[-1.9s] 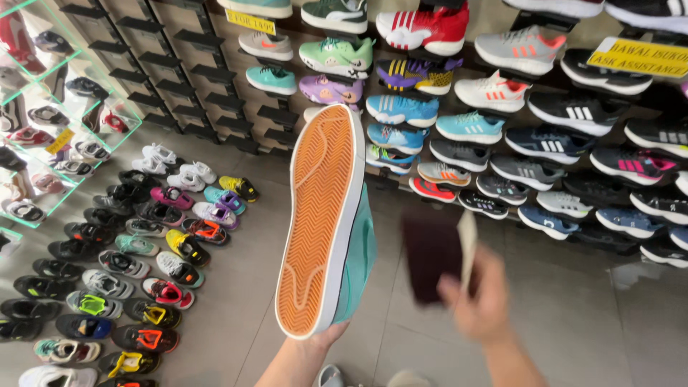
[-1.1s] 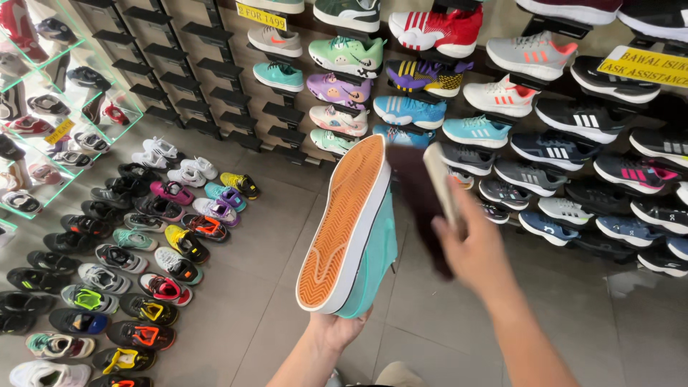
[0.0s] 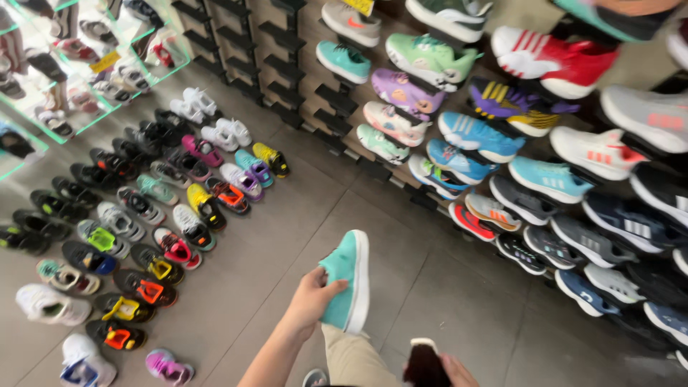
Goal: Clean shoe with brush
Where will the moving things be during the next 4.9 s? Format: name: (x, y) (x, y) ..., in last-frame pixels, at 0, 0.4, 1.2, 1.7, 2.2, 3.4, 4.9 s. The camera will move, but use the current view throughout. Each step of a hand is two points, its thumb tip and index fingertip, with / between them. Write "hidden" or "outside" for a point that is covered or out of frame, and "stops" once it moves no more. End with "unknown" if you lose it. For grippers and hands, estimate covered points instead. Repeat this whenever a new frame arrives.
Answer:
teal sneaker with brown laces: (346, 282) (351, 201) (308, 134) (339, 133) (326, 135) (257, 81) (338, 105)
brush with dark maroon bristles: (400, 270) (373, 263) (337, 185) (377, 160) (417, 134) (290, 130) (352, 141)
left hand: (347, 288)/(341, 282) (361, 210)/(348, 198) (320, 159)/(327, 144) (263, 123)/(274, 136) (267, 126)/(282, 126) (232, 87)/(220, 79) (315, 104)/(309, 86)

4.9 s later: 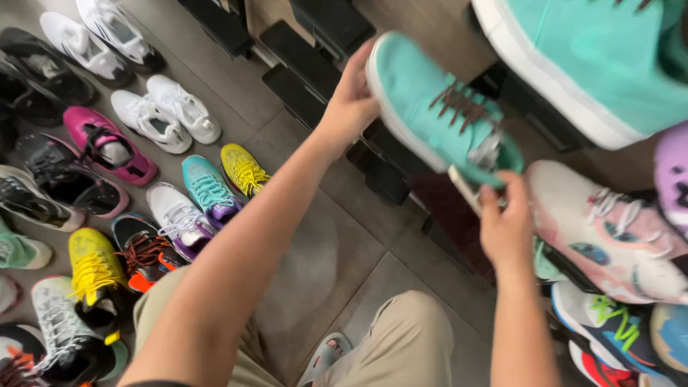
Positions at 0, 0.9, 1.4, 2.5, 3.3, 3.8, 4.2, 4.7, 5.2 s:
teal sneaker with brown laces: (441, 115) (465, 102) stops
brush with dark maroon bristles: (454, 215) (438, 291) outside outside outside outside outside outside outside
left hand: (385, 112)/(376, 49) (328, 178)/(333, 165) (227, 253)/(221, 250) outside outside outside outside outside outside
right hand: (489, 199)/(496, 187) (438, 266)/(437, 273) (473, 364)/outside outside outside outside outside outside outside

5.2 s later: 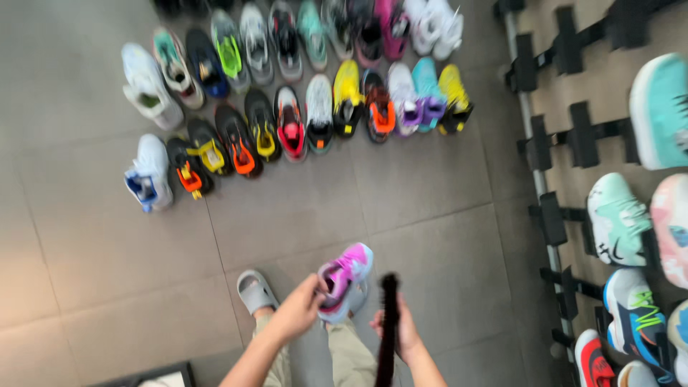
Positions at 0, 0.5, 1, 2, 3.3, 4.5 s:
brush with dark maroon bristles: (388, 331) outside outside outside outside outside
pink and light blue sneaker: (344, 282) outside outside outside outside outside
left hand: (320, 303)/(323, 299) outside outside outside unknown
right hand: (400, 298)/(380, 310) (531, 375)/(478, 348) outside outside outside outside

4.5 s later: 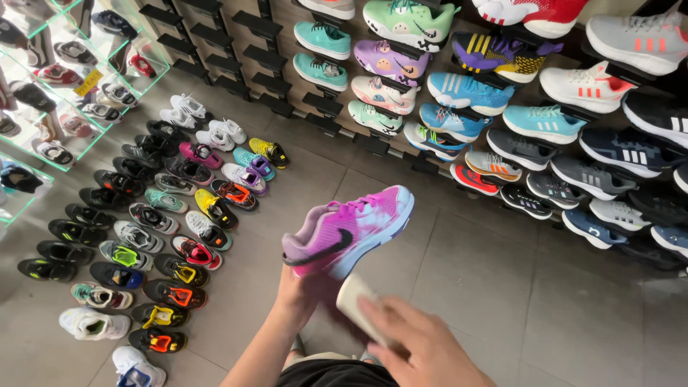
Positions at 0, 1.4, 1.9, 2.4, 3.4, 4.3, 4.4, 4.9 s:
brush with dark maroon bristles: (355, 310) (396, 272) (400, 265) (402, 263) (391, 266) (410, 271) (375, 266) (377, 280)
pink and light blue sneaker: (349, 231) (306, 269) (285, 261) (307, 276) (318, 278) (349, 269) (343, 262) (339, 251)
left hand: (322, 284)/(327, 239) (290, 259)/(342, 228) (308, 225)/(345, 231) (335, 224)/(348, 239) (324, 224)/(353, 220) (337, 224)/(337, 220) (329, 223)/(326, 210) (337, 238)/(317, 209)
right hand: (383, 347)/(367, 302) (408, 285)/(418, 247) (412, 272)/(414, 240) (413, 275)/(415, 241) (403, 310)/(400, 271) (419, 297)/(420, 253) (406, 316)/(396, 276) (410, 323)/(391, 287)

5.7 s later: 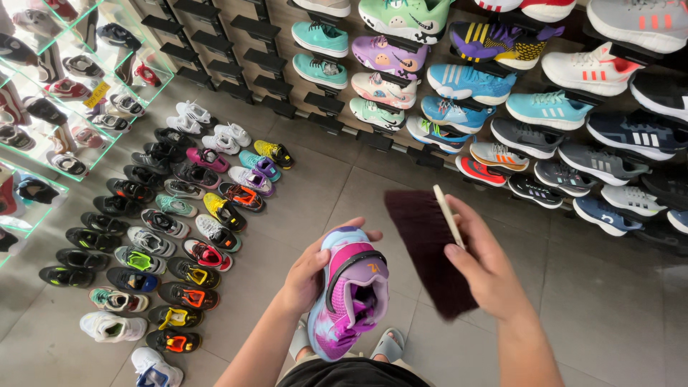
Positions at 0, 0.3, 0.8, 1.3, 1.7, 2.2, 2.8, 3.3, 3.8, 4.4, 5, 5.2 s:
brush with dark maroon bristles: (432, 250) (435, 285) (430, 276) (412, 265) (404, 317) (400, 304) (433, 271) (451, 301) (472, 347) (474, 336) (516, 338) (515, 305)
pink and light blue sneaker: (348, 293) (355, 308) (345, 311) (339, 303) (321, 295) (327, 283) (367, 292) (408, 283) (424, 272) (433, 269) (406, 233) (411, 223)
left hand: (330, 259)/(362, 228) (346, 262)/(381, 240) (352, 255)/(382, 247) (344, 248)/(376, 247) (342, 242)/(359, 230) (331, 238)/(352, 233) (381, 247)/(386, 252) (383, 237)/(408, 242) (398, 229)/(412, 228) (433, 238)/(400, 218) (382, 228)/(355, 214) (387, 240)/(377, 235)
right hand: (453, 253)/(445, 215) (452, 275)/(405, 254) (433, 260)/(408, 251) (420, 254)/(417, 225) (412, 328)/(401, 280) (417, 327)/(405, 280) (449, 307)/(443, 259) (487, 337)/(470, 296) (508, 371)/(475, 329) (511, 359)/(476, 319) (517, 340)/(491, 304) (525, 306)/(521, 261)

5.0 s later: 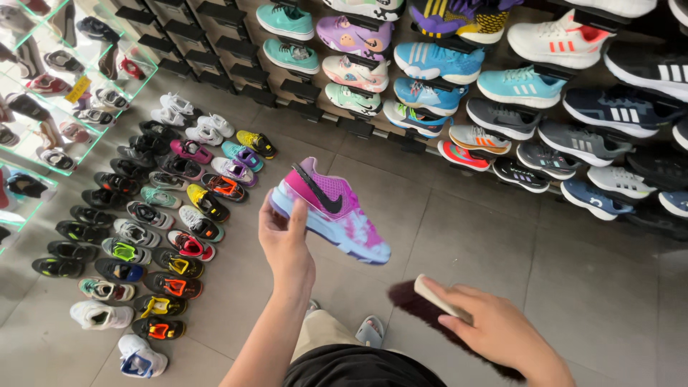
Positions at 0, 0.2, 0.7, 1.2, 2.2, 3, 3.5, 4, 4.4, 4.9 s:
brush with dark maroon bristles: (446, 319) (441, 285) (363, 282) (332, 247) (291, 204) (290, 155) (296, 151) (298, 151) (269, 183) (262, 190)
pink and light blue sneaker: (330, 213) (341, 203) (343, 201) (312, 175) (282, 158) (238, 160) (232, 150) (243, 159) (217, 144) (212, 130)
left hand: (299, 207)/(280, 195) (314, 221)/(309, 217) (335, 250)/(342, 228) (308, 236)/(316, 208) (270, 224)/(297, 198) (214, 214)/(254, 187) (207, 203)/(250, 173) (225, 208)/(248, 180) (198, 196)/(237, 170) (192, 190)/(237, 171)
right hand: (445, 321)/(425, 285) (449, 286)/(451, 240) (369, 272)/(392, 223) (338, 243)/(382, 209) (288, 212)/(323, 170) (290, 166)/(329, 127) (292, 164)/(333, 130) (292, 167)/(334, 127) (270, 196)/(296, 164) (260, 202)/(292, 168)

